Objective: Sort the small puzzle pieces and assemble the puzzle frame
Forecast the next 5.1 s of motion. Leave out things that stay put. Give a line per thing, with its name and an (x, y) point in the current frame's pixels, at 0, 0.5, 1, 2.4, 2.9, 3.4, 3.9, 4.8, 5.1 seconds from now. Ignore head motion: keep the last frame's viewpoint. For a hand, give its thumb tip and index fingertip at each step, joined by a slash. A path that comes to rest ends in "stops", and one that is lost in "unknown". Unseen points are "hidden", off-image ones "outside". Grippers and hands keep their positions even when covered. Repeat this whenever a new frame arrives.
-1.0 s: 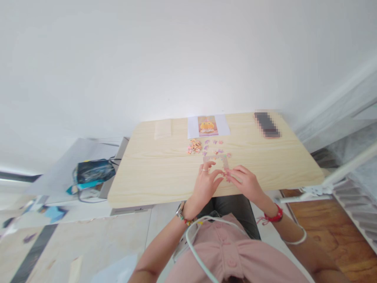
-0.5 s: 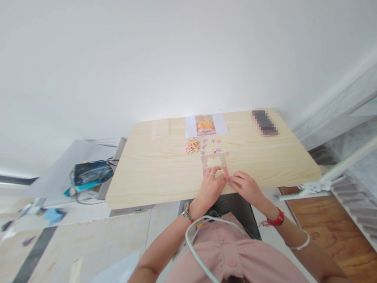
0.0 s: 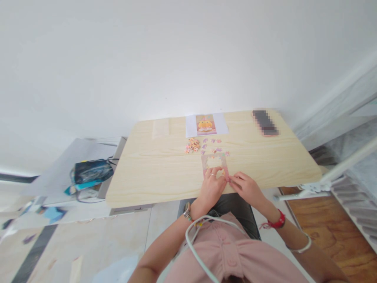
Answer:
dark pink puzzle piece: (215, 152) (215, 152) (215, 152) (212, 150) (213, 147) (212, 148) (209, 169) (207, 182) (207, 183)
left hand: (225, 182)/(226, 181) (225, 182)/(226, 182) (225, 182)/(226, 183) (198, 169)/(199, 166) (212, 148)/(212, 150) (209, 147)/(209, 149) (207, 169)/(206, 168) (206, 185)/(206, 183) (206, 185)/(207, 184)
right hand: (231, 183)/(227, 180) (231, 184)/(228, 182) (232, 183)/(229, 184) (213, 148)/(216, 151) (215, 148)/(214, 149) (214, 149)/(213, 149) (212, 169)/(212, 168) (211, 185)/(210, 186) (212, 184)/(210, 186)

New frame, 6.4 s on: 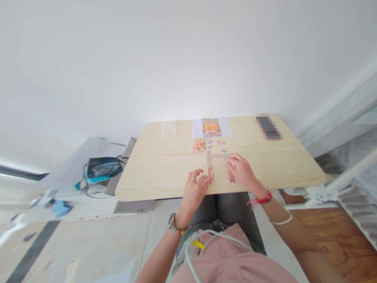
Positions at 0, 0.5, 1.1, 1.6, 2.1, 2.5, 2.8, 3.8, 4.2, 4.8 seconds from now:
light pink puzzle piece: (232, 154) (233, 155) (218, 175) (212, 186) stops
pink and purple puzzle piece: (224, 142) (224, 142) (224, 142) (224, 142) (224, 142) (224, 142) (224, 142) (226, 143) (223, 143) (227, 163)
left hand: (207, 182)/(208, 179) (200, 179)/(203, 177) (203, 183)/(205, 181) (209, 189)/(211, 187) (208, 188)/(211, 189) (205, 185)/(207, 181) (201, 181)/(203, 177) (206, 164)/(209, 162) (220, 145)/(222, 146) (223, 167)/(223, 164)
right hand: (227, 164)/(224, 166) (234, 157)/(233, 156) (222, 176)/(221, 176) (214, 186)/(215, 187) (214, 187)/(213, 188) (223, 168)/(221, 170) (231, 147)/(229, 148) (227, 145)/(227, 145) (222, 146)/(224, 148) (227, 167)/(228, 166)

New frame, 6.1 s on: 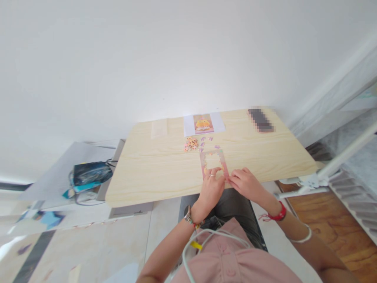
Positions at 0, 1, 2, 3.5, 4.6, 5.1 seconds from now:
purple puzzle corner piece: (217, 147) (217, 147) (217, 147) (208, 183) stops
left hand: (222, 181)/(226, 181) (200, 163)/(201, 156) (200, 158)/(200, 151) (199, 184)/(200, 177) (204, 184)/(206, 185) (194, 179)/(197, 177)
right hand: (230, 181)/(230, 183) (224, 162)/(220, 153) (223, 153)/(218, 146) (209, 182)/(209, 181) (209, 180)/(210, 181) (204, 145)/(201, 145)

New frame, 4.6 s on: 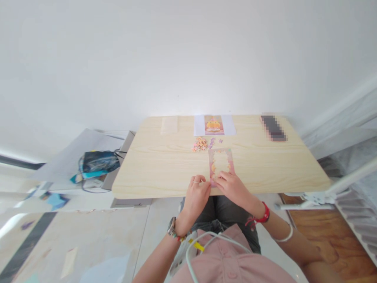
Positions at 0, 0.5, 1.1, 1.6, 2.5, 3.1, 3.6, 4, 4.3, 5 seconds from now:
purple puzzle edge piece: (211, 147) (209, 144) (215, 152) (219, 181) (216, 183) stops
purple puzzle edge piece: (212, 143) (212, 143) (212, 143) (212, 143) (212, 143) (212, 143) (212, 143) (212, 143) (212, 143) (208, 133)
left hand: (209, 186)/(211, 188) (200, 180)/(203, 178) (208, 187)/(211, 183) (209, 186)/(211, 184) (210, 185)/(213, 176) (210, 185)/(213, 175) (205, 158)/(206, 153) (209, 146)/(209, 144) (208, 142)/(208, 143) (203, 139)/(208, 137)
right hand: (215, 183)/(215, 184) (212, 147)/(209, 147) (217, 156)/(217, 153) (222, 180)/(223, 180) (219, 184)/(221, 185) (219, 184)/(221, 189) (224, 146)/(222, 147) (220, 143)/(220, 142) (222, 141)/(222, 142) (213, 141)/(213, 141)

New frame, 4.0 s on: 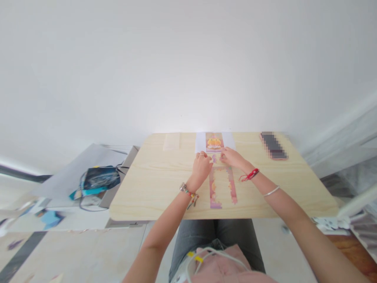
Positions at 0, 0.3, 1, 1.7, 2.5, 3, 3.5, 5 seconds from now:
purple puzzle edge piece: (214, 160) (214, 160) (209, 152) (215, 155) (226, 204) stops
left hand: (211, 163)/(211, 161) (210, 160)/(210, 160) (205, 156)/(210, 153) (214, 158)/(214, 156) (224, 204)/(224, 205) (223, 203)/(223, 203) (220, 202)/(222, 202) (214, 200)/(219, 198)
right hand: (222, 160)/(221, 159) (223, 158)/(223, 159) (215, 158)/(215, 157) (216, 157)/(217, 157) (228, 205)/(230, 204) (228, 205)/(230, 204) (227, 206)/(230, 206) (223, 159)/(221, 160)

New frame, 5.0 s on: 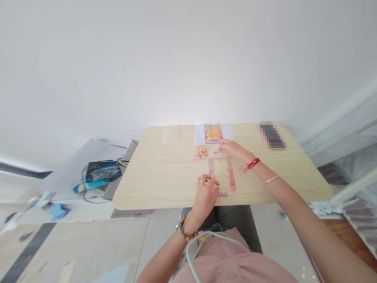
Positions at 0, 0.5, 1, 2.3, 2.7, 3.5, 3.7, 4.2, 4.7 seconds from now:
purple puzzle edge piece: (221, 150) (226, 156) (230, 193) stops
left hand: (214, 189)/(218, 187) (222, 195)/(224, 193) (225, 194)/(226, 194) (228, 194)/(228, 194) (227, 193)/(227, 195) (223, 193)/(223, 197) (223, 192)/(224, 199) (222, 194)/(224, 190) (225, 197)/(230, 194)
right hand: (222, 150)/(219, 152) (227, 158)/(227, 156) (231, 194)/(232, 191) (230, 193)/(232, 192) (230, 194)/(231, 195) (231, 194)/(232, 198) (230, 194)/(232, 199) (234, 191)/(231, 191) (234, 188)/(230, 185)

